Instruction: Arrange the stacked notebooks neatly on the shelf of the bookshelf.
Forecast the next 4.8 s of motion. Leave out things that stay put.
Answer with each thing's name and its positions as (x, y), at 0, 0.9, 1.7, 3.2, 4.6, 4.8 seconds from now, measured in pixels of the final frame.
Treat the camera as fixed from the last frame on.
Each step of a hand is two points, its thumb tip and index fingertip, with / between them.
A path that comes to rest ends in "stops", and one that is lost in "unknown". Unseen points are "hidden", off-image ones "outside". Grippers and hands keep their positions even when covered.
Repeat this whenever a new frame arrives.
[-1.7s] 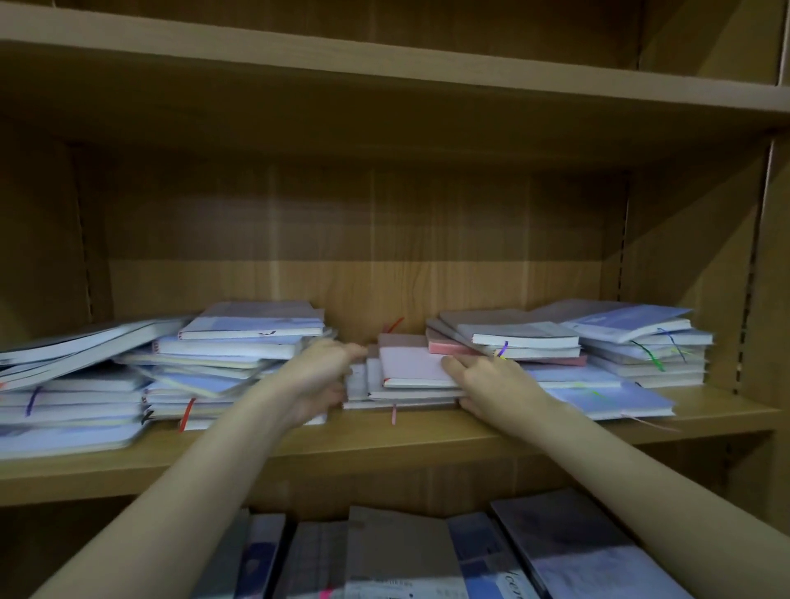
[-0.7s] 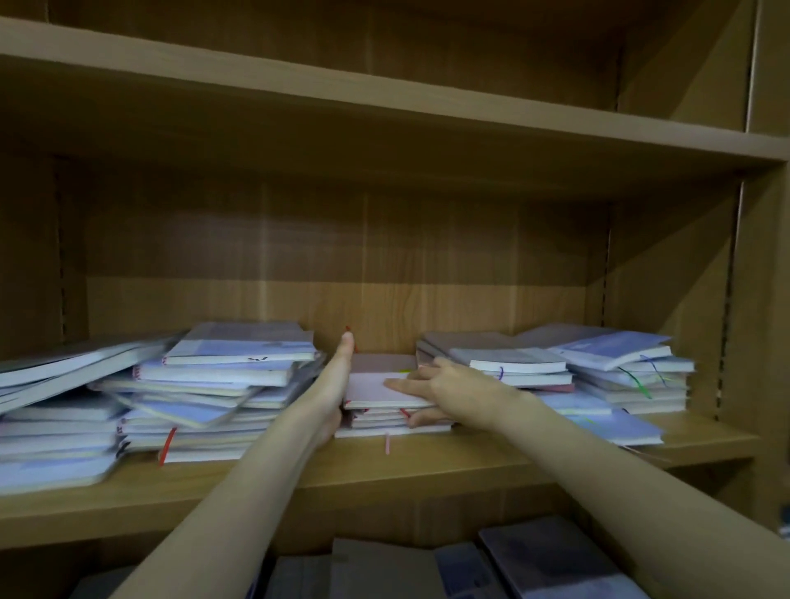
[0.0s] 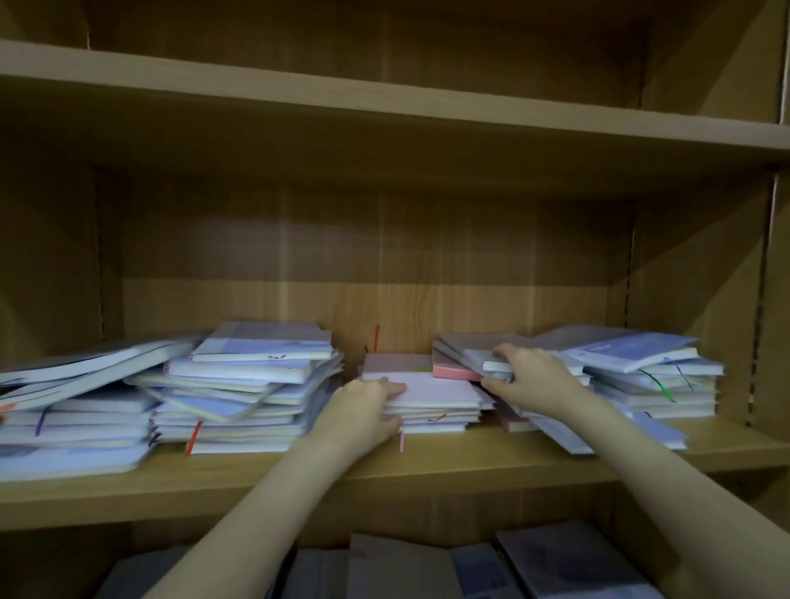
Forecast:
grey and white notebook: (496, 350) (507, 366) (473, 338) (429, 360) (417, 359) (417, 359)
pair of lavender notebooks: (605, 429) (605, 429) (605, 429) (587, 419) (581, 343) (596, 296)
left hand: (403, 406)/(407, 369) (397, 406)/(401, 369) (395, 398)/(368, 335) (377, 397)/(407, 363) (365, 461)/(393, 392) (367, 467)/(392, 395)
right hand: (479, 373)/(493, 354) (545, 388)/(533, 352) (522, 352)/(502, 328) (609, 452)/(586, 400) (606, 301)/(586, 290) (642, 253)/(620, 243)

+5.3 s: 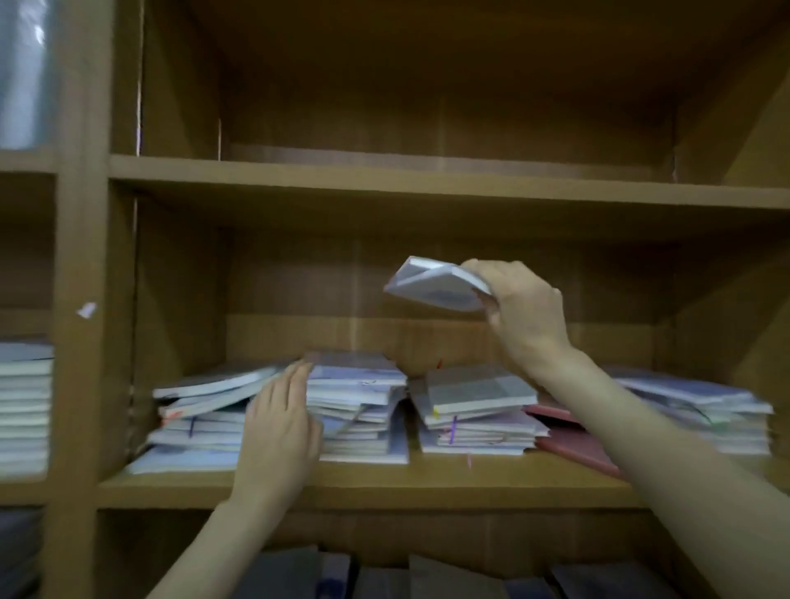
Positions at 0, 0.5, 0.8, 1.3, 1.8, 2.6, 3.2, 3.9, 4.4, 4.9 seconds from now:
grey and white notebook: (479, 388) (479, 388) (479, 388) (479, 388) (465, 387) stops
pair of lavender notebooks: (438, 284) (342, 361) (360, 367) stops
dusty pink notebook: (552, 409) (552, 409) (552, 409) (552, 409) (563, 397) (642, 419) (693, 458) (601, 417) (625, 420) (625, 420)
dusty pink notebook: (578, 447) (578, 447) (578, 447) (578, 447) (578, 447) (578, 447) (682, 486) (615, 440) (656, 445) (656, 445)
blue notebook with blue ribbon: (673, 387) (673, 387) (673, 387) (673, 387) (673, 387) (673, 387) (673, 387) (673, 387) (652, 382) (647, 383)
left hand: (301, 422)/(308, 374) (302, 456)/(302, 409) (352, 419)/(363, 384) (527, 428)/(534, 403) (487, 442)/(510, 408) (490, 434)/(512, 410) (529, 446)/(529, 447) (520, 449)/(527, 445) (518, 449)/(526, 439) (514, 456)/(528, 436)
right hand: (487, 302)/(464, 271) (344, 389)/(353, 354) (504, 373)/(501, 368) (674, 446)/(664, 442) (620, 404)/(610, 395) (708, 440)/(663, 406) (678, 515)/(664, 484) (616, 452)/(608, 409) (641, 406)/(648, 376) (685, 444)/(684, 426)

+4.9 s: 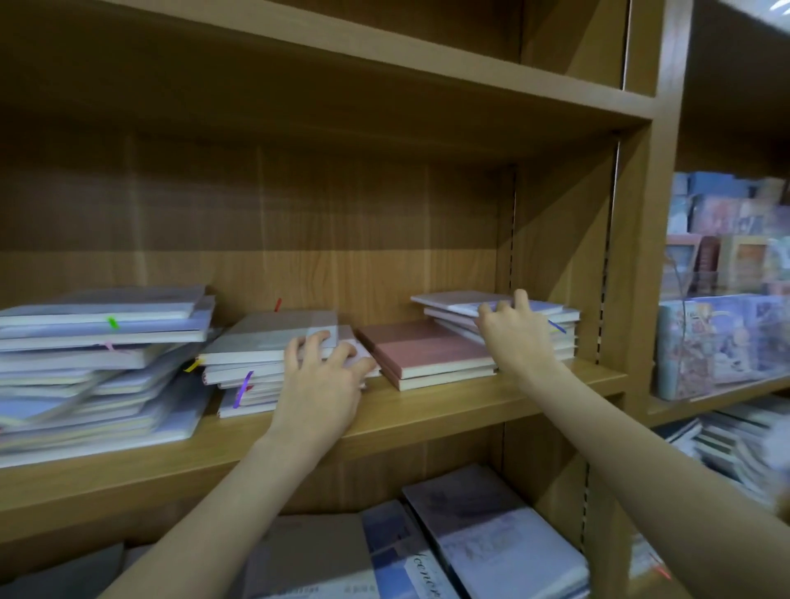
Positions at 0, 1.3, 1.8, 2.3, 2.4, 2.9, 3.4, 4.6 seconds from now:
stack of pale pink notebooks: (252, 393) (252, 393) (252, 393) (278, 386) (281, 384) (294, 383) (293, 382) (236, 388)
grey and white notebook: (272, 336) (272, 336) (272, 336) (276, 335) (269, 336) (284, 334) (287, 332) (105, 346)
blue notebook with blue ribbon: (475, 303) (485, 304) (484, 302) (493, 302) stops
left hand: (341, 400)/(356, 376) (348, 384)/(357, 373) (349, 390)/(373, 348) (202, 397)/(241, 360) (189, 404)/(218, 385) (229, 404)/(235, 357) (227, 381)/(249, 336) outside
right hand: (507, 359)/(506, 343) (501, 339)/(502, 297) (501, 320)/(495, 285) (309, 366)/(313, 322) (299, 363)/(309, 325) (321, 362)/(330, 328) (321, 371)/(337, 321) outside/(56, 304)

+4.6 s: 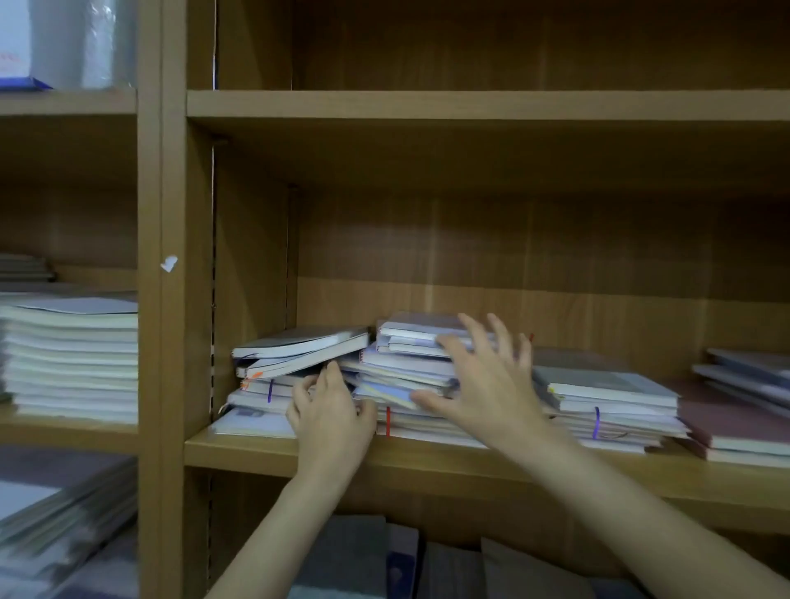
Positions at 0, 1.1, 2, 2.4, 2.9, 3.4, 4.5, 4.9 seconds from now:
pair of lavender notebooks: (426, 335) (472, 337) (449, 333) (453, 332) (456, 335) (554, 326) (612, 355) (629, 361)
bundle of thin blue notebooks: (395, 384) (463, 389) (444, 392) stops
left hand: (364, 388)/(337, 352) (432, 379)/(411, 337) (411, 351)/(396, 318) (400, 353)/(402, 323) (371, 369)/(398, 335) (422, 379)/(421, 334) (430, 390)/(430, 356) (397, 386)/(385, 343)
right hand: (406, 384)/(430, 325) (508, 351)/(506, 321) (490, 352)/(496, 333) (493, 327)/(504, 335) (492, 339)/(498, 339) (608, 326)/(610, 322) (673, 362)/(678, 361) (536, 345)/(535, 318)

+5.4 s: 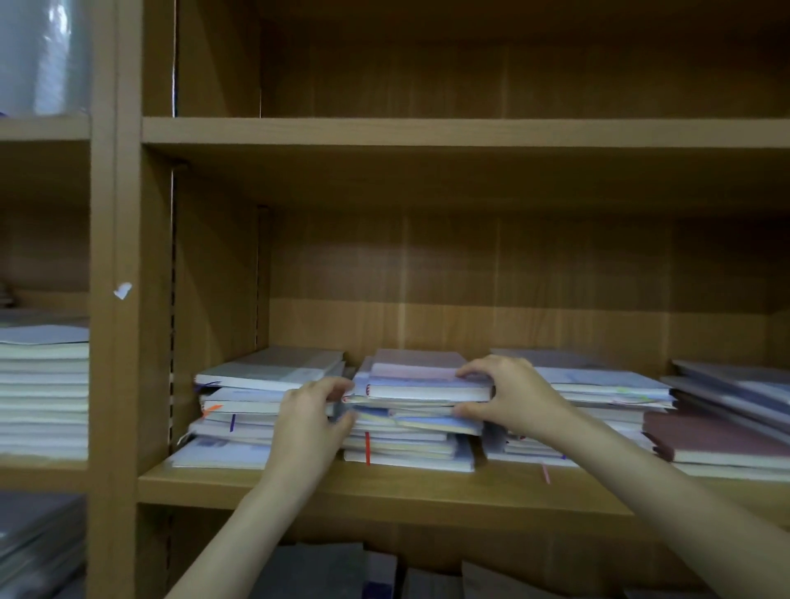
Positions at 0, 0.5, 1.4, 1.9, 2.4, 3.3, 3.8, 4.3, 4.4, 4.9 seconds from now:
lilac and blue notebook: (426, 373) (426, 351) (441, 346) (428, 369) (430, 357) (380, 387) (380, 387) (419, 385) (408, 386) (391, 386)
bundle of thin blue notebooks: (417, 410) (419, 395) (408, 365) (427, 400) (440, 401) (284, 274) (509, 324) (551, 349) (543, 350) (499, 346)
left hand: (354, 400)/(352, 371) (377, 404)/(387, 373) (359, 345)/(363, 345) (387, 384)/(384, 383) (419, 364)/(419, 368) (222, 261)/(216, 249) (495, 313)/(490, 300) (404, 416)/(410, 382) (378, 429)/(386, 382) (360, 376)/(345, 373)
right hand: (445, 401)/(448, 363) (443, 353)/(467, 358) (464, 350)/(470, 353) (448, 372)/(453, 363) (446, 368)/(450, 362) (425, 350)/(423, 349) (559, 321)/(557, 327) (605, 354)/(600, 350) (593, 351)/(592, 349) (537, 346)/(535, 346)

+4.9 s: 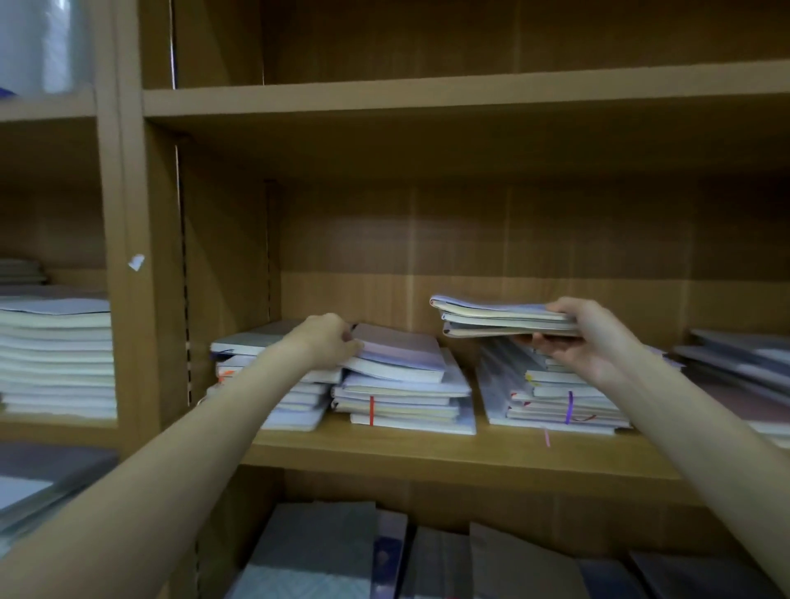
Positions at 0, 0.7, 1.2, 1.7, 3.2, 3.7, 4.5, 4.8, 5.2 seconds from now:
lilac and blue notebook: (393, 352) (429, 359) (443, 361) (429, 359) (456, 366) (308, 300) (430, 320) (579, 313) (589, 327)
bundle of thin blue notebooks: (506, 316) (505, 320) (506, 321) (506, 317) (502, 335) (450, 314) (403, 358) stops
left hand: (365, 344)/(352, 342) (414, 362)/(382, 351) (431, 366)/(389, 341) (384, 363)/(371, 355) (420, 349)/(425, 351) (254, 275)/(252, 273) (371, 296)/(373, 292) (518, 304)/(515, 300) (493, 338)/(509, 318)
right hand: (540, 313)/(538, 313) (540, 313)/(536, 313) (540, 315)/(536, 313) (542, 315)/(538, 316) (545, 321)/(546, 322) (496, 308)/(496, 301) (473, 348)/(494, 331) (641, 327)/(637, 314) (640, 348)/(639, 326)

